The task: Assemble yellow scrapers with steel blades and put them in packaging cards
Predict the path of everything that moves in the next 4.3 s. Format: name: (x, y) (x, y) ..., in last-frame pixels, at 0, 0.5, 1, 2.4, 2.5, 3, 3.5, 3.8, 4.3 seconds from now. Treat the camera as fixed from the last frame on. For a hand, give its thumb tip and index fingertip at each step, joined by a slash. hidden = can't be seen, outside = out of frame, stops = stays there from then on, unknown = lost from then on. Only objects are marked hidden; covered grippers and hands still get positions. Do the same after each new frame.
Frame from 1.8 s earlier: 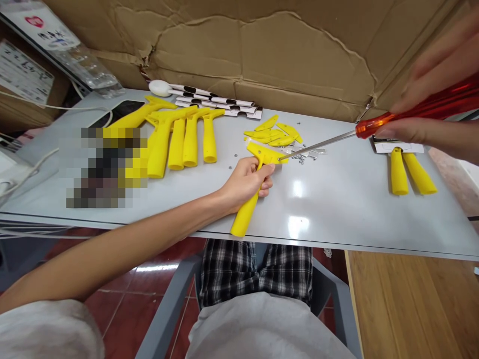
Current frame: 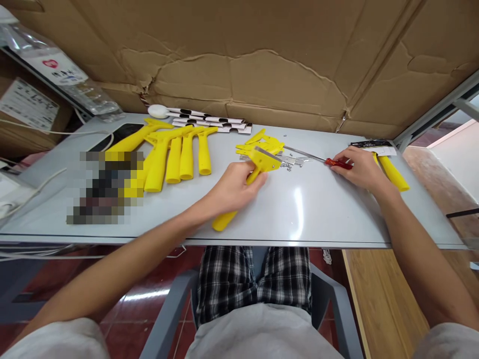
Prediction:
yellow scraper: (247, 182) (258, 194) (259, 191) (264, 199) (264, 200) (272, 205) stops
left hand: (266, 175)/(263, 182) (272, 195)/(270, 188) (271, 190)/(265, 184) (275, 197)/(271, 184) (272, 197)/(269, 187) (250, 213)/(263, 211) (240, 203)/(242, 186) stops
right hand: (332, 167)/(332, 163) (329, 168)/(329, 164) (325, 165)/(323, 163) (294, 170)/(281, 171) (301, 173)/(287, 172) (303, 205)/(307, 182) (303, 204)/(307, 183) (304, 204)/(307, 183) (307, 199)/(305, 187)

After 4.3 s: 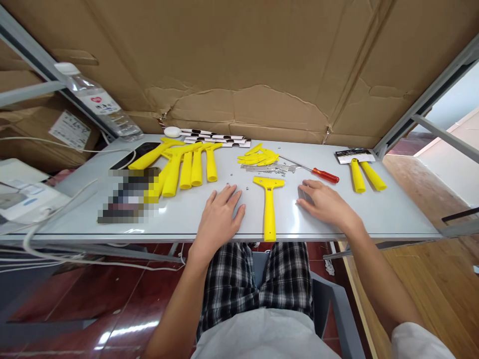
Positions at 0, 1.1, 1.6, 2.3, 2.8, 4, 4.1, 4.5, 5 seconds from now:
left hand: (243, 204)/(244, 192) (243, 204)/(243, 193) (243, 204)/(243, 193) (243, 204)/(244, 193) (248, 207)/(250, 194) (250, 209)/(255, 201) (251, 209)/(254, 201) (252, 200)/(254, 193) (273, 201)/(273, 196)
right hand: (300, 199)/(299, 190) (288, 178)/(286, 177) (286, 176)/(285, 178) (278, 182)/(276, 183) (290, 179)/(277, 181) (301, 171)/(294, 171) (301, 171)/(294, 171) (296, 172)/(293, 173) (296, 173)/(293, 174)

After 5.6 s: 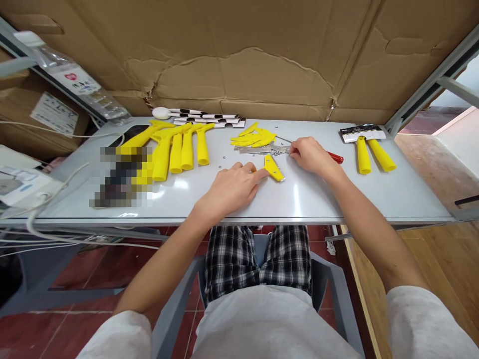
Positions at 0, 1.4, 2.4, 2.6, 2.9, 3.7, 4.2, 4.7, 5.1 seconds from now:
yellow scraper: (255, 177) (251, 176) (248, 170) stops
small steel screw: hidden hidden (282, 146) (267, 143) (256, 139) hidden hidden (255, 146) (255, 146)
left hand: (255, 183)/(266, 176) (259, 173)/(273, 158) (253, 161)/(257, 148) (254, 161)/(257, 149) (254, 161)/(257, 149) (254, 161)/(257, 151) (253, 161)/(256, 151) (252, 160)/(255, 150) (251, 160)/(252, 149)
right hand: (296, 154)/(292, 158) (297, 155)/(294, 159) (284, 148)/(285, 149) (268, 148)/(271, 146) (252, 145)/(255, 139) (255, 147)/(252, 139) (254, 145)/(252, 139) (312, 153)/(323, 144) (325, 160)/(327, 154)

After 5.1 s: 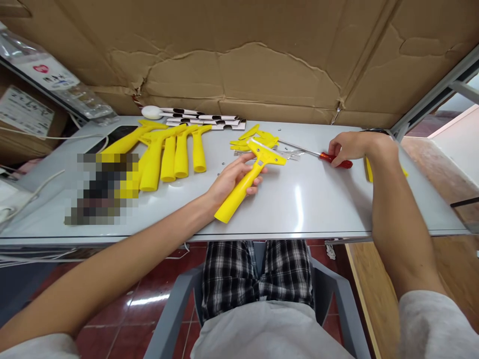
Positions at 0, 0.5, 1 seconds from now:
red-handled screwdriver: (317, 155) (327, 123) (332, 124)
right hand: (332, 167)/(333, 159) (347, 112)/(344, 121) (337, 123)/(347, 115)

